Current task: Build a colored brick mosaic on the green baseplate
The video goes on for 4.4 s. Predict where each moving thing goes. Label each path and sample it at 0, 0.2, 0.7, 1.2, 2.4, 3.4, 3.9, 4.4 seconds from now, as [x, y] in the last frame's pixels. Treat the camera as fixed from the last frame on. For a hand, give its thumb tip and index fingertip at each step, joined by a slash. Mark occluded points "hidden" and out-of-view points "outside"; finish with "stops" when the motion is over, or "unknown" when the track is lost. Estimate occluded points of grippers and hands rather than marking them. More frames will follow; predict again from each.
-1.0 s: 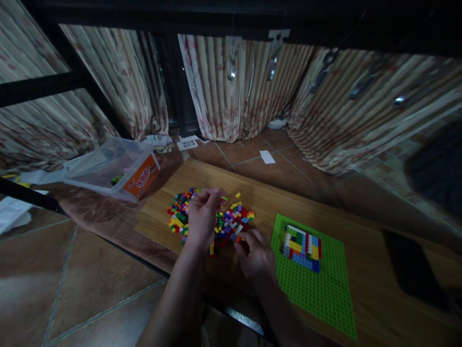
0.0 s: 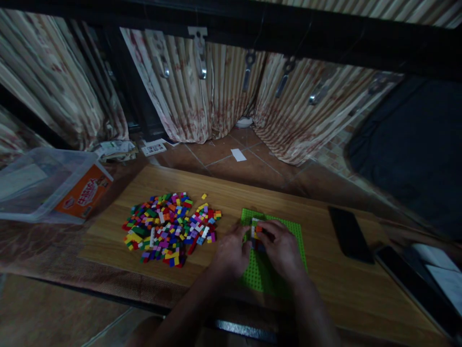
left hand: [248, 243]/[252, 228] [249, 244]/[253, 230] [249, 246]/[256, 229] [248, 246]/[257, 228] [246, 244]/[256, 228] [250, 248]/[257, 232] [197, 209]/[198, 196] [181, 202]/[183, 197]
right hand: [261, 231]/[255, 225] [259, 231]/[254, 226] [258, 231]/[256, 232] [260, 229]/[255, 232] [267, 231]/[259, 228] [267, 242]/[253, 233] [227, 238]/[220, 230] [205, 236]/[201, 229]

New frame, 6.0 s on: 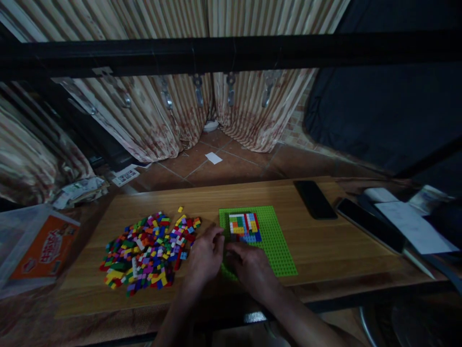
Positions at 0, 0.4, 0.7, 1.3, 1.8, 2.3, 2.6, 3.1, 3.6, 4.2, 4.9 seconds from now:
narrow white brick: hidden [256, 227] [261, 225] [249, 232] [250, 236] stops
left hand: [221, 237]/[225, 233] [221, 237]/[225, 235] [223, 236]/[228, 233] [228, 240]/[232, 236] [228, 241]/[233, 236] [228, 242]/[233, 236] [229, 241]/[233, 236] [186, 221]/[189, 217] [142, 224]/[145, 223] [109, 235]/[113, 232] [105, 237]/[110, 233]
right hand: [232, 257]/[221, 253] [261, 229]/[257, 222] [266, 226]/[263, 226] [250, 238]/[247, 235] [254, 231]/[251, 231] [250, 234]/[248, 233] [248, 234]/[247, 235] [243, 235]/[241, 233] [200, 266]/[193, 264] [163, 297]/[164, 275] [184, 264]/[180, 254]

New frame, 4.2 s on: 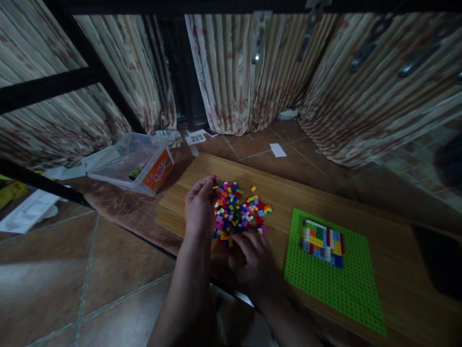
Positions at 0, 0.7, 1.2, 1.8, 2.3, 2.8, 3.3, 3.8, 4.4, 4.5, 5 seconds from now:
narrow yellow brick: hidden hidden hidden [266, 224] [275, 224] [286, 225] [380, 232] [345, 248] [332, 251] stops
left hand: [217, 181]/[216, 180] [213, 181]/[213, 179] [205, 179]/[205, 178] [269, 218]/[276, 218] [260, 210]/[262, 213] [238, 210]/[244, 206] [269, 211]/[270, 209] [313, 254]/[315, 238] [317, 252]/[323, 241] [317, 252]/[324, 242] [317, 252]/[325, 245]
right hand: [229, 252]/[232, 236] [252, 236]/[249, 226] [231, 238]/[226, 231] [273, 219]/[267, 216] [285, 220]/[277, 217] [295, 224]/[290, 220] [377, 236]/[380, 233] [354, 252]/[349, 253] [335, 255]/[331, 260] [335, 254]/[332, 259] [337, 254]/[330, 250]

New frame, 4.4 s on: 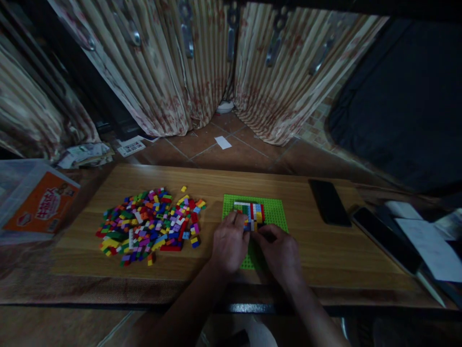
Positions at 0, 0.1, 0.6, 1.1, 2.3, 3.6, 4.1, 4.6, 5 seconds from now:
small red brick: hidden hidden hidden hidden hidden [213, 216] [223, 214] [241, 211] [265, 206]
left hand: [246, 232]/[248, 221] [245, 232]/[249, 221] [245, 232]/[250, 223] [244, 229]/[247, 218] [247, 234]/[243, 210] unknown
right hand: [256, 230]/[257, 235] [256, 229]/[257, 234] [258, 229]/[255, 226] [268, 218]/[267, 214] [266, 212]/[267, 209] unknown

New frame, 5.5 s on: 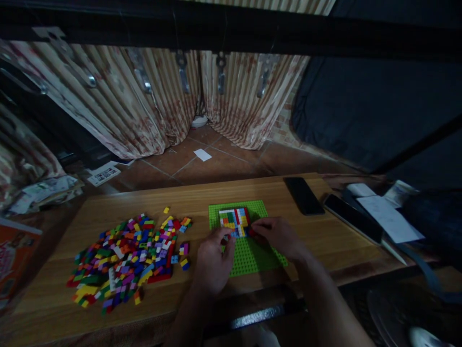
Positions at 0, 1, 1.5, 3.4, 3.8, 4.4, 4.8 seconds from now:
small magenta brick: [186, 249] [186, 249] [186, 249] hidden hidden [212, 231] [214, 235]
left hand: [232, 238]/[235, 234] [234, 241]/[236, 234] [234, 243]/[237, 236] [239, 248]/[239, 259] [194, 231]/[194, 222] [208, 232]/[212, 231] [206, 229]/[214, 232]

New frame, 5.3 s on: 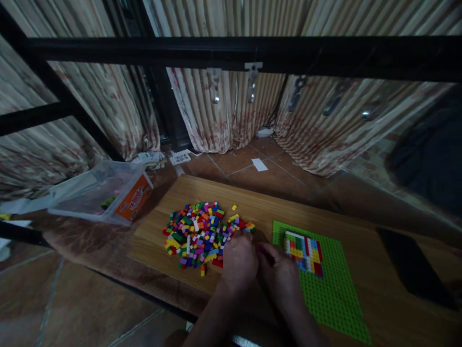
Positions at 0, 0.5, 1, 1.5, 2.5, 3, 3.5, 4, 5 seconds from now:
small magenta brick: [259, 249] [263, 235] hidden hidden hidden hidden hidden hidden hidden
small dark red brick: hidden hidden hidden [242, 222] [319, 258] [316, 262] [313, 262] [311, 265] [311, 265]
left hand: [249, 247]/[252, 245] [242, 241]/[245, 240] [263, 261]/[268, 260] [266, 264]/[270, 264] [287, 268]/[283, 259] [288, 269]/[285, 260] [290, 270]/[285, 259] [263, 243]/[265, 237] [223, 218]/[220, 213]
right hand: [261, 253]/[255, 248] [258, 234]/[255, 229] [235, 220]/[230, 220] [237, 223]/[234, 225] [326, 262]/[324, 258] [327, 262]/[321, 257] [324, 262]/[320, 261] [325, 245]/[319, 241] [331, 255]/[323, 246]

